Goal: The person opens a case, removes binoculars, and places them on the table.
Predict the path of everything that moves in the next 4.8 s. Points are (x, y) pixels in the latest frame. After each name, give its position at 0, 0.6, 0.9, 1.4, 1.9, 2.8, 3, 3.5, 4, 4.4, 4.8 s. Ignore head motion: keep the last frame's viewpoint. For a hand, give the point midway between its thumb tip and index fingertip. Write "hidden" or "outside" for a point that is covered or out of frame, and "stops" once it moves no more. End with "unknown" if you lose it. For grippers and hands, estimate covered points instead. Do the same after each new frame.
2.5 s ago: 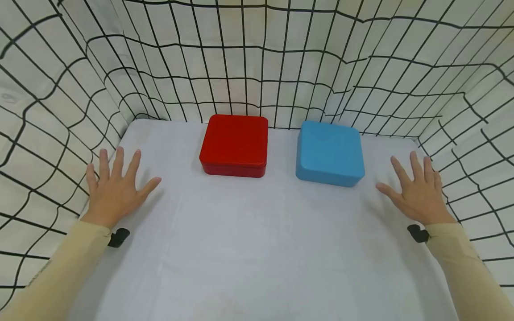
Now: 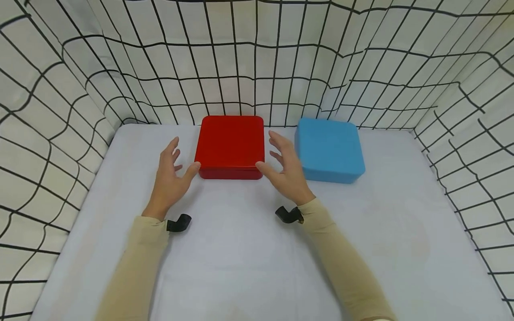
red case lid: (230, 142) (230, 142) (230, 142) (230, 142) (230, 143) (228, 150) (228, 153) (226, 158) (222, 163) (218, 169) (216, 173)
red case base: (230, 174) (230, 174) (230, 174) (230, 174) (229, 176) (227, 184) (227, 186) (225, 192) (221, 198) (217, 204) (215, 209)
left hand: (180, 150) (189, 156) (190, 157) (194, 158) (194, 160) (189, 168) (188, 170) (185, 176) (182, 182) (177, 187) (174, 192)
right hand: (254, 148) (251, 152) (251, 155) (249, 157) (248, 157) (247, 164) unknown

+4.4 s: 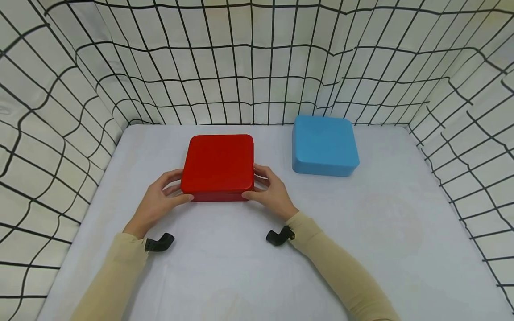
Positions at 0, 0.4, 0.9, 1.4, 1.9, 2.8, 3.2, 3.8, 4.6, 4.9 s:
red case lid: (218, 163) (216, 167) (214, 173) (212, 179) (211, 182) (210, 188) stops
red case base: (218, 196) (215, 201) (212, 208) (210, 214) (209, 217) (208, 225) stops
left hand: (180, 181) (177, 185) (173, 192) (171, 198) (170, 203) (167, 210) (165, 206) (164, 179) (172, 178) (171, 179)
right hand: (238, 178) (237, 182) (233, 189) (232, 195) (232, 200) (232, 206) (233, 203) (237, 182) (237, 176) (237, 176)

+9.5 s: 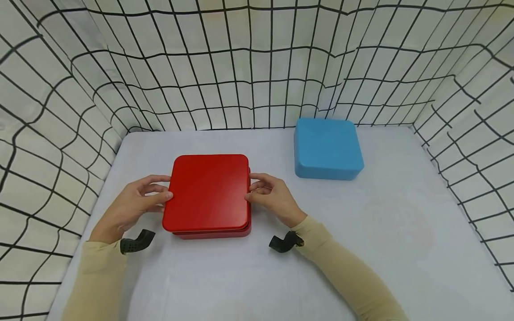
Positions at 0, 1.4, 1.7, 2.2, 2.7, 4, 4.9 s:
red case lid: (208, 193) (208, 181) (208, 179) (208, 175) (209, 167) (211, 155) (215, 148)
left hand: (163, 187) (162, 177) (163, 174) (163, 170) (165, 162) (168, 151) (174, 144)
right hand: (237, 185) (237, 172) (237, 169) (236, 164) (238, 156) (238, 145) (240, 139)

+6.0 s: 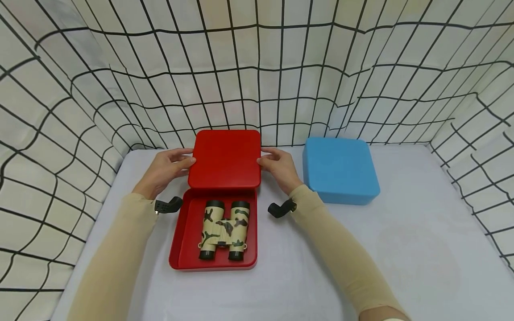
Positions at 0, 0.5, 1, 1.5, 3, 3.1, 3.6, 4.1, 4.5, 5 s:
red case lid: (226, 159) (227, 159) (225, 160) (225, 162) (226, 172) stops
left hand: (186, 155) (189, 154) (186, 159) (185, 163) (188, 175) (188, 175) (185, 173) (176, 176) (173, 179) (168, 189)
right hand: (250, 153) (250, 153) (248, 154) (246, 161) (247, 169) (247, 169) (247, 171) (246, 169) (241, 175) (234, 181)

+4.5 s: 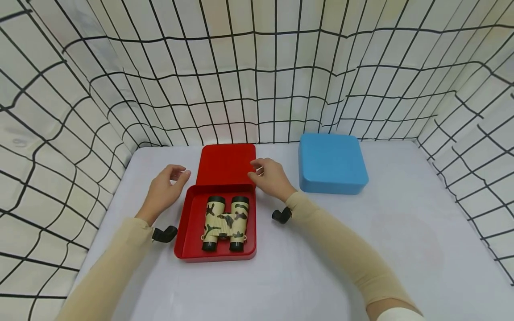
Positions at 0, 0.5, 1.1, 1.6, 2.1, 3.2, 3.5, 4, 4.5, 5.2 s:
left hand: (178, 171) (174, 180) (169, 191) (178, 197) (180, 202) (178, 205) (178, 207) stops
right hand: (241, 168) (234, 172) (226, 188) (221, 201) (215, 214) (210, 221) (211, 222) (213, 225) stops

